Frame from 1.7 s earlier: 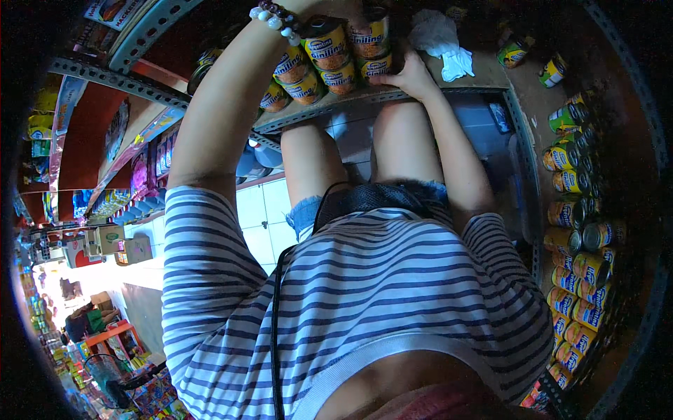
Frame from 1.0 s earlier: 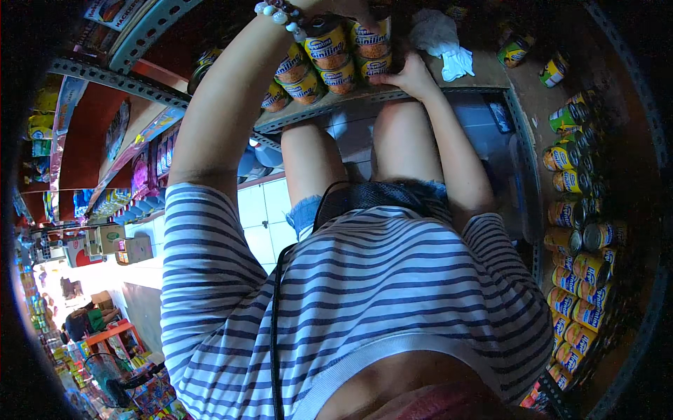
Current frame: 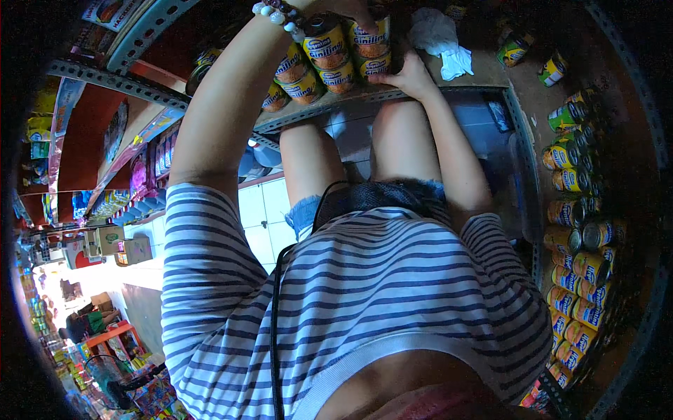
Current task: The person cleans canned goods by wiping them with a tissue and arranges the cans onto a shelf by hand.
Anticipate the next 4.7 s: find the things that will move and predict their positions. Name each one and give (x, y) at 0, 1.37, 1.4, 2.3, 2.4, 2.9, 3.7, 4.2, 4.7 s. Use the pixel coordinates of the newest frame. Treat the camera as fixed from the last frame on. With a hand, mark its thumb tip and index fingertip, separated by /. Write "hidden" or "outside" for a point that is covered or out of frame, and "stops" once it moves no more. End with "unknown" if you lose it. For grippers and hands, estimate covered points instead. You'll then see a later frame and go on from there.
large yellow Giniling can: hidden hidden hidden (460, 166) (440, 155) (416, 150) (443, 90) (439, 65) (435, 66)
left hand: (371, 33)/outside (438, 79)/(466, 53) (439, 87)/(467, 65) (444, 179)/(470, 150) (431, 170)/(451, 141) (410, 167)/(419, 134) (462, 121)/(449, 76) (457, 83)/(424, 48) (435, 94)/(412, 57)
right hand: (368, 80)/(387, 33) (483, 207)/(489, 202) (483, 211)/(489, 207) (464, 187)/(487, 166) (462, 184)/(479, 175) (475, 191)/(488, 177) (473, 201)/(494, 188) (470, 202)/(496, 189) (468, 58)/(504, 45)

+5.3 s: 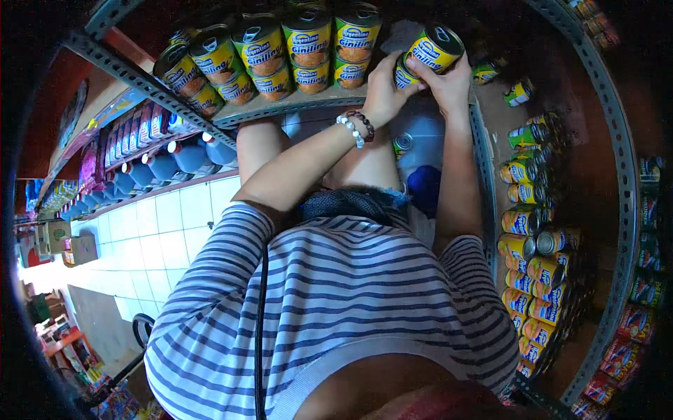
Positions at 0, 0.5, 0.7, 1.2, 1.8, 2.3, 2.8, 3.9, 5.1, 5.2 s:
large yellow Giniling can: (434, 51) (427, 47) (427, 46) (426, 43) (431, 44) (438, 43) (441, 45) (425, 47) (358, 1) (358, 1)
large crumpled white tissue: (401, 38) (401, 38) (401, 38) (401, 38) (432, 65) (444, 64) (455, 79) stops
left hand: (422, 87)/(401, 52) (422, 81)/(397, 43) (426, 81)/(402, 42) (410, 79)/(391, 46) (414, 79)/(388, 46) (418, 79)/(391, 44) (414, 79)/(395, 43) (383, 116)/(378, 83) unknown
right hand: (410, 61)/(435, 38) (402, 59)/(428, 37) (404, 59)/(430, 34) (407, 60)/(408, 44) (420, 86)/(429, 71) (437, 71)/(446, 60) (403, 64)/(427, 33) (397, 88)/(425, 62) (361, 40)/(369, 14) (358, 39)/(364, 14)

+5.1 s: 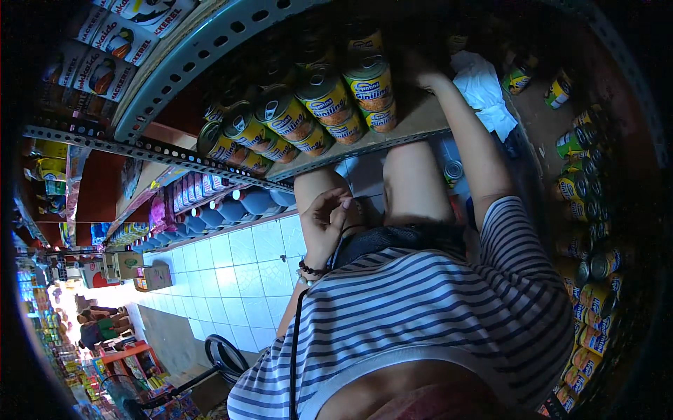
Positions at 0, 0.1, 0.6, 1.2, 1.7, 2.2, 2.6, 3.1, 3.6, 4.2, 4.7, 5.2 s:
large crumpled white tissue: (484, 92) (484, 92) (484, 92) (453, 103) (503, 149) (466, 167) (480, 149) (449, 162) (471, 157) (482, 137) (469, 142) (467, 146)
right hand: (390, 71)/(388, 41) (386, 70)/(384, 42) (396, 69)/(396, 47) (433, 100)/(432, 86) (526, 148)/(538, 141) (472, 175)/(474, 159) (484, 154)/(492, 144) (443, 180)/(445, 164) (457, 166)/(472, 152) (505, 152)/(502, 139) (471, 165)/(469, 148) (446, 177)/(450, 155)

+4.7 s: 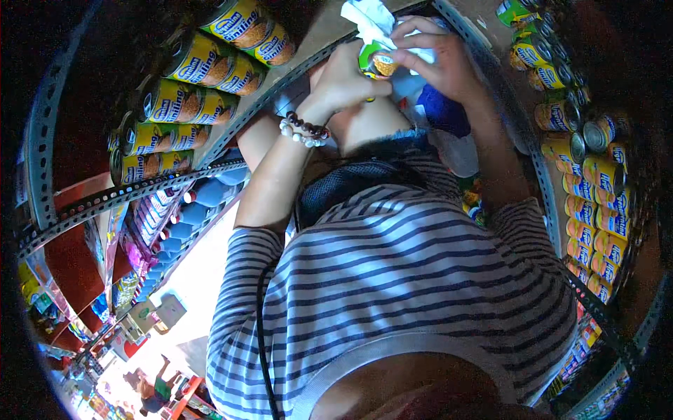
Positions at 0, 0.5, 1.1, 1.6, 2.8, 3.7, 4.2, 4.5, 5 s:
large crumpled white tissue: (375, 23) (368, 22) (379, 27) (408, 38) (445, 40) (438, 45) stops
small yellow and green can: (376, 63) (366, 66) (369, 71) (361, 69) (259, 146) (249, 162) (257, 153) (289, 121) (383, 107)
left hand: (389, 84)/(384, 65) (378, 93)/(372, 62) (371, 89)/(365, 61) (374, 82)/(366, 53) (293, 137)/(249, 119) (278, 151)/(244, 140) (289, 145)/(254, 130) (320, 123)/(295, 97) (383, 129)/(403, 90)
right hand: (399, 56)/(390, 40) (375, 79)/(368, 54) (375, 82)/(380, 51) (443, 50)/(417, 43) (414, 77)/(423, 61) (394, 136)/(391, 131) (402, 135)/(400, 130) (407, 133)/(405, 128) (424, 70)/(415, 65)

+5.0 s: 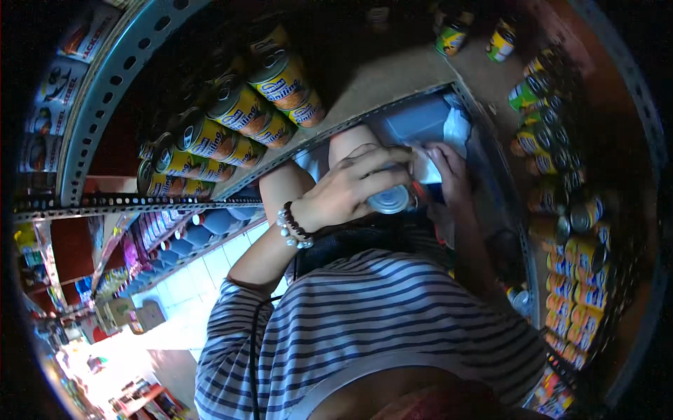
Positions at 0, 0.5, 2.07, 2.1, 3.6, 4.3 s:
small yellow and green can: (389, 192) (370, 177) (351, 73) (352, 73) (347, 84) (347, 84)
small white tissue: (424, 165) (385, 149) hidden hidden (414, 150) (414, 150)
left hand: (387, 207)/(409, 176) (369, 185)/(371, 161) (287, 220)/(264, 205) (292, 219)/(267, 204) (296, 216)/(269, 199) (294, 215)/(270, 198)
right hand: (434, 151)/(427, 144) (382, 153)/(378, 147) (348, 95)/(357, 51) (348, 94)/(357, 50) (344, 63)/(347, 36) (347, 68)/(350, 47)

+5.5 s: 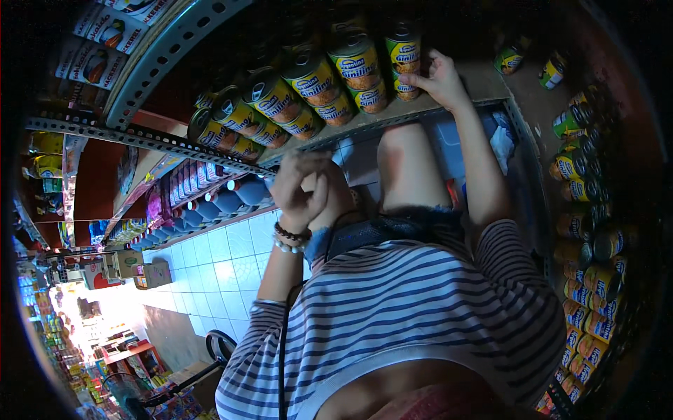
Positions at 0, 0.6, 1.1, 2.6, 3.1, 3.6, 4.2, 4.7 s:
left hand: (318, 166)/(321, 165) (270, 112)/(265, 103) (248, 168)/(243, 165) (308, 174)/(304, 172) (312, 182)/(310, 178) (302, 193)/(300, 190) (316, 180)/(314, 177) (313, 185)/(311, 183)
right hand: (401, 78)/(407, 55) (409, 47)/(407, 33) (404, 58)/(402, 43) (452, 74)/(448, 50) (420, 90)/(426, 56) (409, 81)/(415, 57) (401, 72)/(407, 49) (404, 71)/(409, 47)

